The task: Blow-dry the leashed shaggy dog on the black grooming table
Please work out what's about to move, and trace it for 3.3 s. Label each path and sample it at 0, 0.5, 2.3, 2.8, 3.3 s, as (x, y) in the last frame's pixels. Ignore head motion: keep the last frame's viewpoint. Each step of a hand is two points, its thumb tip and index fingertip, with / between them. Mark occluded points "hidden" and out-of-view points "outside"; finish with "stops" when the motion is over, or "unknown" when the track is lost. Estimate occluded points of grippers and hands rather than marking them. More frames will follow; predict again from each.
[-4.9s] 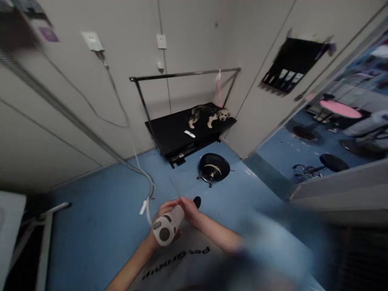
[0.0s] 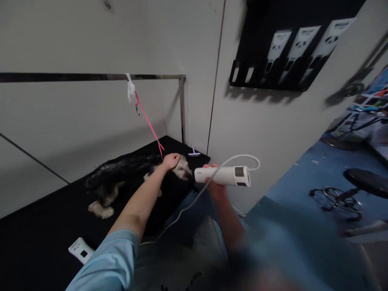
white handheld blow dryer: (222, 175) (205, 173) (158, 198) (156, 191) (153, 183)
shaggy black and tan dog: (136, 174) (117, 174) (106, 171) (108, 168) (113, 168)
pink leash: (149, 123) (149, 123) (99, 129) (72, 129) (87, 128)
left hand: (179, 155)/(181, 157) (157, 155)/(158, 155) (108, 148)/(110, 161) (84, 153)/(91, 165) (99, 155)/(99, 166)
right hand: (206, 175)/(214, 165) (187, 170)/(196, 160) (138, 201)/(151, 182) (138, 192)/(153, 174) (129, 181)/(148, 161)

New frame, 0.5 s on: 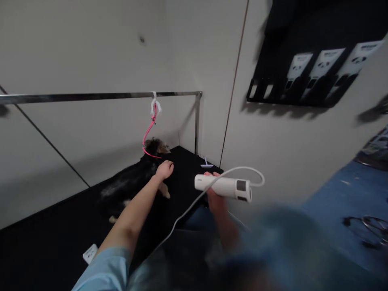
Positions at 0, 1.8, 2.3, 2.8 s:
white handheld blow dryer: (222, 187) (178, 208) (176, 201) (173, 192)
shaggy black and tan dog: (135, 179) (125, 176) (127, 173) (131, 173)
pink leash: (147, 136) (130, 136) (112, 136) (121, 137)
left hand: (172, 163)/(173, 164) (130, 154)/(130, 166) (110, 158)/(115, 169) (122, 160)/(121, 170)
right hand: (205, 182)/(213, 172) (159, 209)/(171, 191) (159, 200)/(173, 183) (151, 188)/(169, 170)

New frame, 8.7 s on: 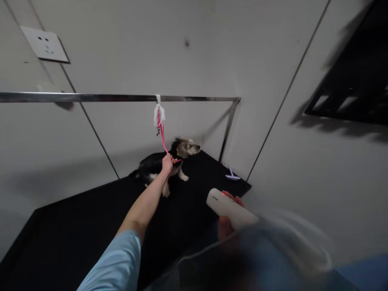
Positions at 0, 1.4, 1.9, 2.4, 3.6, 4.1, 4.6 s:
white handheld blow dryer: (233, 212) (223, 224) (243, 231) (232, 231) (218, 218) (214, 198) (205, 206)
shaggy black and tan dog: (165, 166) hidden (173, 171) (164, 179) hidden (162, 184) (150, 182)
pink leash: (162, 137) hidden (167, 144) (156, 148) hidden (148, 145) (149, 144)
right hand: (222, 214)/(237, 199) (208, 226)/(218, 201) (224, 228)/(235, 206) (212, 230)/(223, 206) (193, 212)/(208, 187) (190, 198)/(204, 176) (181, 205)/(195, 181)

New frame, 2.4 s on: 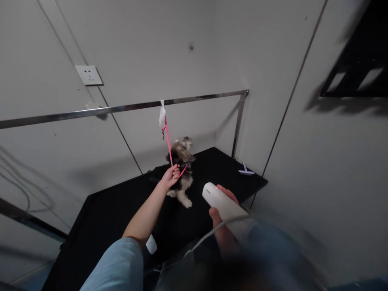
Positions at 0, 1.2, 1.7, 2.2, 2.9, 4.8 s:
white handheld blow dryer: (229, 209) (217, 198) (213, 182) (207, 190) (210, 197) (113, 222)
shaggy black and tan dog: (176, 172) hidden (174, 176) (165, 174) (153, 172) (54, 256)
pink leash: (169, 145) hidden (162, 143) (162, 142) (163, 142) (47, 174)
right hand: (211, 208)/(223, 190) (194, 192)/(209, 174) (191, 180)/(205, 164) (185, 187)/(198, 170) (190, 193)/(202, 176) (87, 232)/(104, 206)

